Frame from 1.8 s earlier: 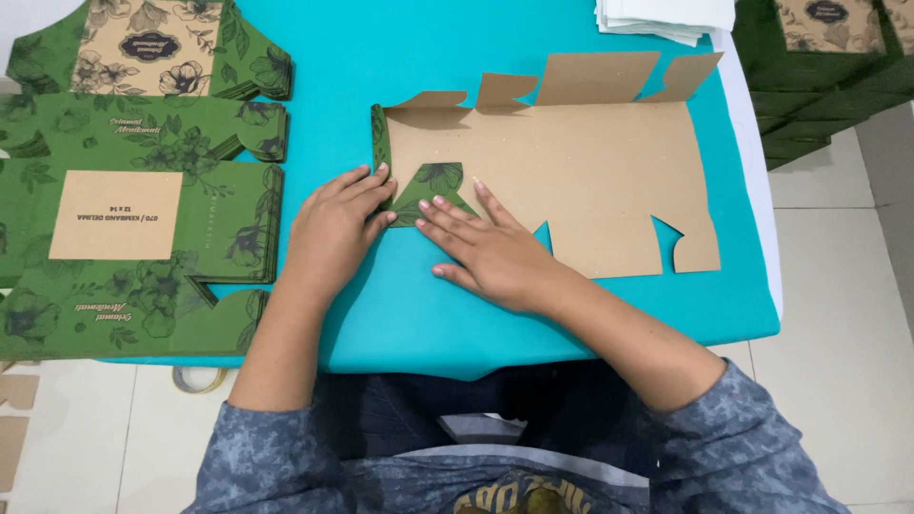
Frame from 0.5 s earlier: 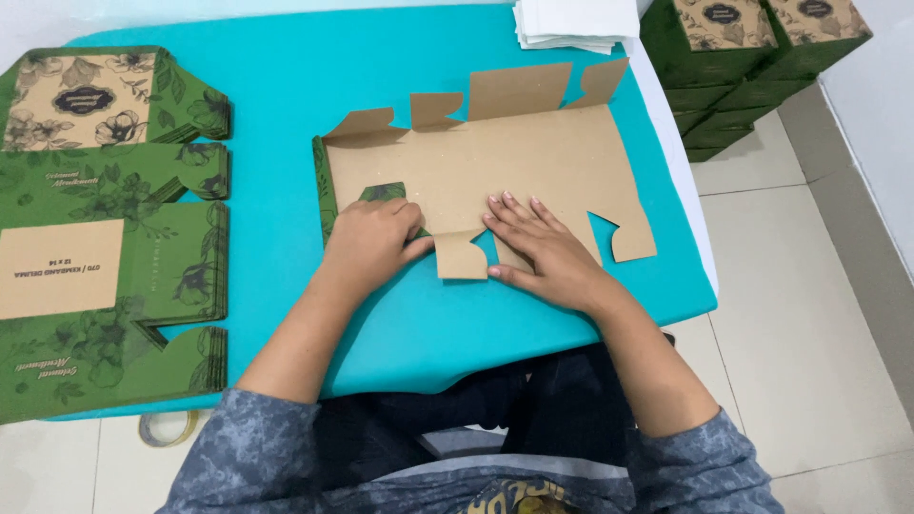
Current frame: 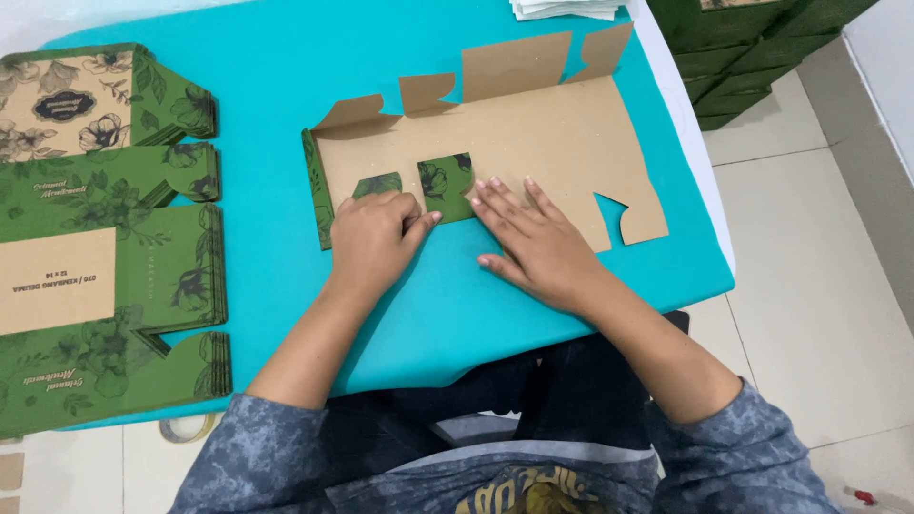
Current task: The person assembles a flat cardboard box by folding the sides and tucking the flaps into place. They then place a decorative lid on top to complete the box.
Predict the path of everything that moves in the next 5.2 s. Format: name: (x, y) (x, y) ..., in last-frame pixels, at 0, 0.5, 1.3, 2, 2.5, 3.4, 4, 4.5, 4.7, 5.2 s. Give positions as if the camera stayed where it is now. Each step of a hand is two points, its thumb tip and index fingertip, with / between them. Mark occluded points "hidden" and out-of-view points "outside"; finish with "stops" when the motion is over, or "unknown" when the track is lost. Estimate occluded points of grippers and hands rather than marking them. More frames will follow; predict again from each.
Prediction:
green floral cardboard box: (483, 150) (483, 152) (481, 155) (474, 148) (472, 148) (464, 146) (466, 146) (459, 145) (461, 145) (455, 152)
left hand: (434, 216)/(410, 230) (430, 215)/(410, 229) (465, 225)/(445, 211) (490, 204)/(448, 204) (495, 207)/(447, 204) (558, 221)/(554, 202) (604, 189)/(565, 183) (595, 183)/(562, 179) (584, 192)/(565, 182) (529, 167)/(521, 167)
right hand: (474, 262)/(468, 203) (468, 270)/(458, 225) (583, 224)/(557, 196) (600, 207)/(596, 158) (530, 245)/(507, 205) (633, 199)/(606, 169) (699, 193)/(684, 147) (623, 206)/(607, 173) (625, 198)/(623, 163) (634, 184)/(628, 175)

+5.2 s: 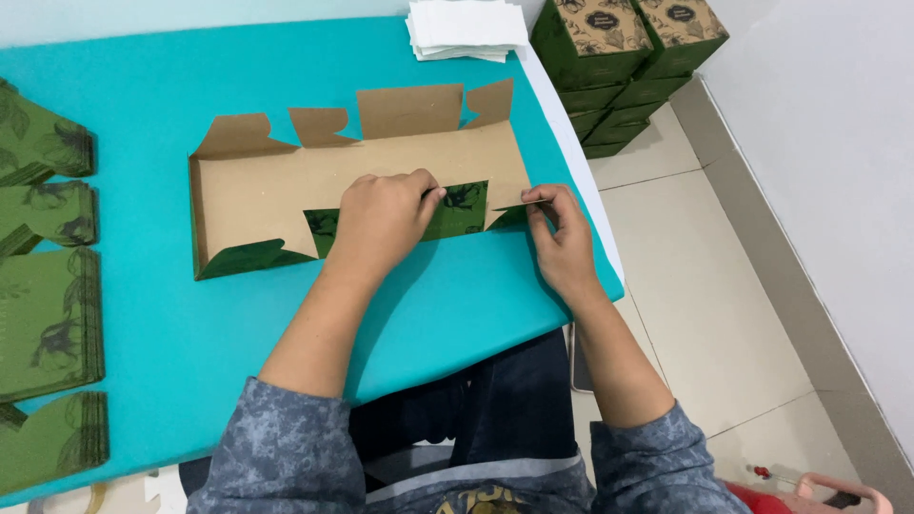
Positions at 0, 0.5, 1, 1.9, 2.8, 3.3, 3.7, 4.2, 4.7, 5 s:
green floral cardboard box: (360, 183) (354, 181) (349, 183) (350, 201) (359, 200) (365, 199) (361, 198) (370, 207) (367, 215) (366, 199)
left hand: (433, 195)/(427, 195) (432, 200)/(428, 205) (435, 203)/(429, 209) (448, 217)/(448, 223) (455, 228)/(460, 229) (463, 234)/(459, 234) (459, 239)/(457, 225) (360, 314)/(333, 274) (374, 275)/(379, 273) (414, 253)/(410, 258)
right hand: (531, 208)/(524, 199) (509, 206)/(491, 194) (494, 211)/(476, 189) (498, 219)/(473, 209) (486, 227)/(461, 216) (474, 227)/(491, 194) (485, 229)/(481, 230) (488, 232)/(486, 235) (484, 234)/(484, 240) (482, 235)/(482, 242)

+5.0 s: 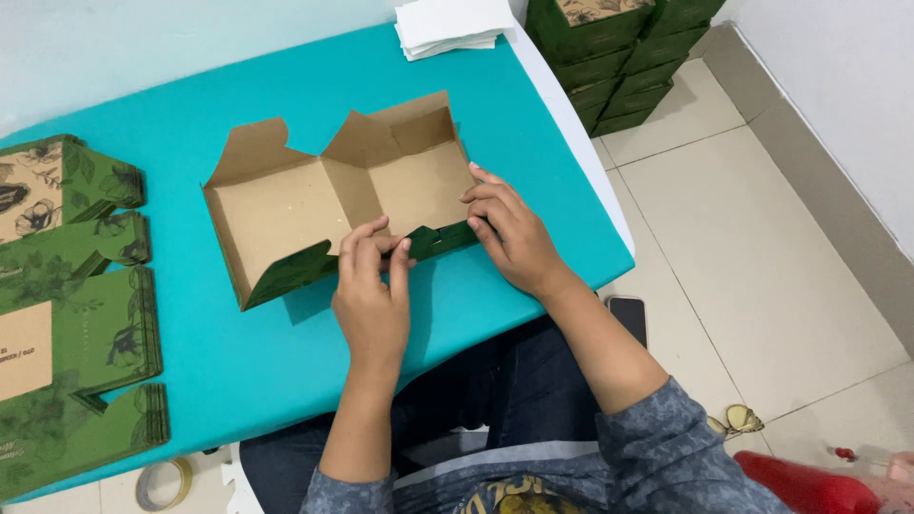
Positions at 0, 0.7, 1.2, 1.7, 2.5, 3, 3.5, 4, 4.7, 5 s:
green floral cardboard box: (350, 197) (351, 190) (352, 183) (361, 171) (351, 147) (385, 123) (374, 134) (385, 133) stops
left hand: (399, 242)/(398, 247) (421, 233)/(420, 236) (439, 238)/(431, 236) (432, 238)/(426, 232) (348, 189)/(318, 178) (363, 222)/(366, 205) (342, 194)/(322, 222) (375, 210)/(362, 203) (301, 244)/(305, 238) (343, 214)/(328, 184)
right hand: (466, 219)/(470, 225) (465, 221)/(469, 228) (463, 221)/(466, 225) (487, 216)/(463, 197) (452, 249)/(425, 229) (423, 183)/(393, 156) (430, 172)/(419, 168) (406, 204)/(397, 200) stops

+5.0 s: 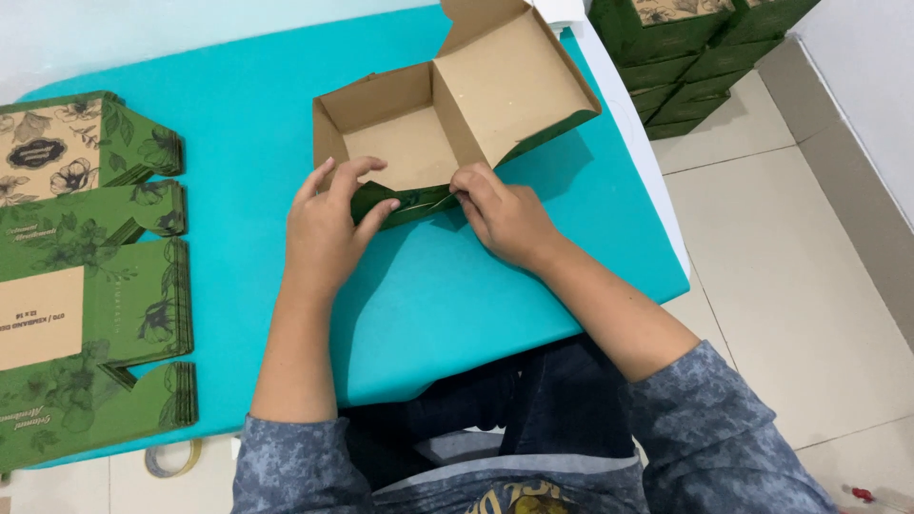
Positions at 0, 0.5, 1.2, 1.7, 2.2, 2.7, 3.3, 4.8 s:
green floral cardboard box: (446, 121) (456, 118) (459, 119) (459, 120) (456, 119) (457, 122) (457, 116) (437, 148)
left hand: (394, 204)/(383, 171) (365, 218)/(385, 176) (399, 195)/(394, 194) (407, 194)/(403, 194) (407, 195)/(400, 195) (374, 185)/(367, 190) (418, 194)/(410, 194) (380, 165)/(371, 138)
right hand: (464, 192)/(455, 190) (475, 179)/(471, 172) (480, 174)/(475, 168) (475, 174)/(450, 165) (468, 186)/(433, 172) (469, 186)/(433, 168) (466, 189)/(432, 171) (508, 158)/(503, 188)

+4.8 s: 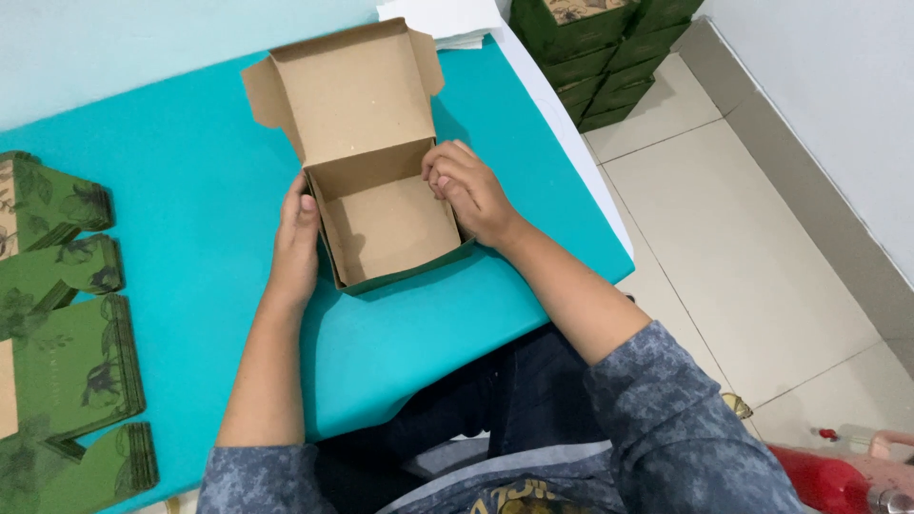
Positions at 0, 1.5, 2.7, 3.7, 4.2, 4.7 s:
green floral cardboard box: (371, 168) (339, 164) (347, 210) (346, 210) (348, 214) (357, 226)
left hand: (315, 193)/(305, 167) (181, 158)/(244, 111) (251, 235)/(232, 191) (262, 234)/(234, 188) (253, 234)/(233, 186) (290, 260)/(250, 191)
right hand: (440, 170)/(442, 199) (401, 74)/(388, 71) (429, 159)/(427, 129) (431, 171)/(433, 140) (426, 176)/(433, 140) (423, 198)/(416, 135)

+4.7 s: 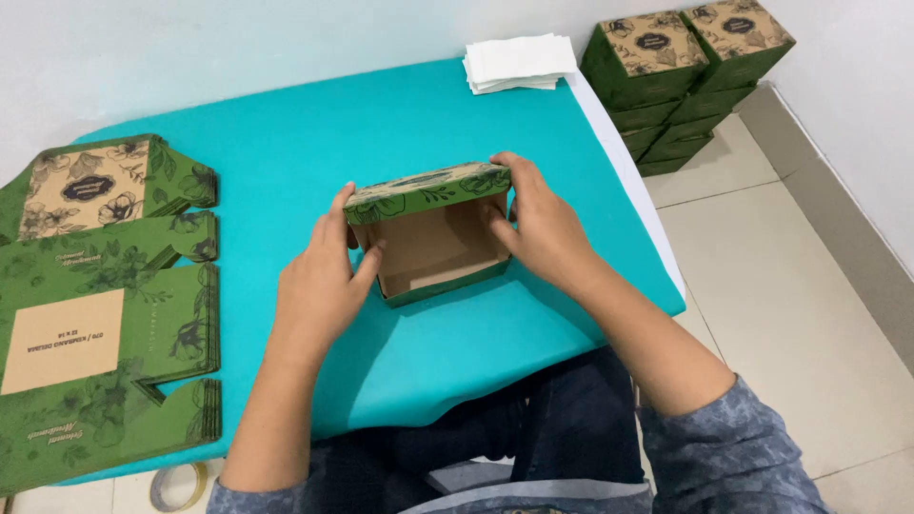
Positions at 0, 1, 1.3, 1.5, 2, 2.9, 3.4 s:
left hand: (373, 251)/(349, 186) (368, 268)/(356, 259) (380, 282)/(369, 272) (379, 285)/(373, 274) (383, 291)/(390, 280) (401, 313)/(373, 279) (425, 295)/(366, 271)
right hand: (496, 212)/(499, 156) (519, 232)/(514, 213) (517, 240)/(514, 225) (516, 241)/(513, 229) (515, 246)/(509, 239) (517, 276)/(515, 260) (495, 300)/(502, 251)

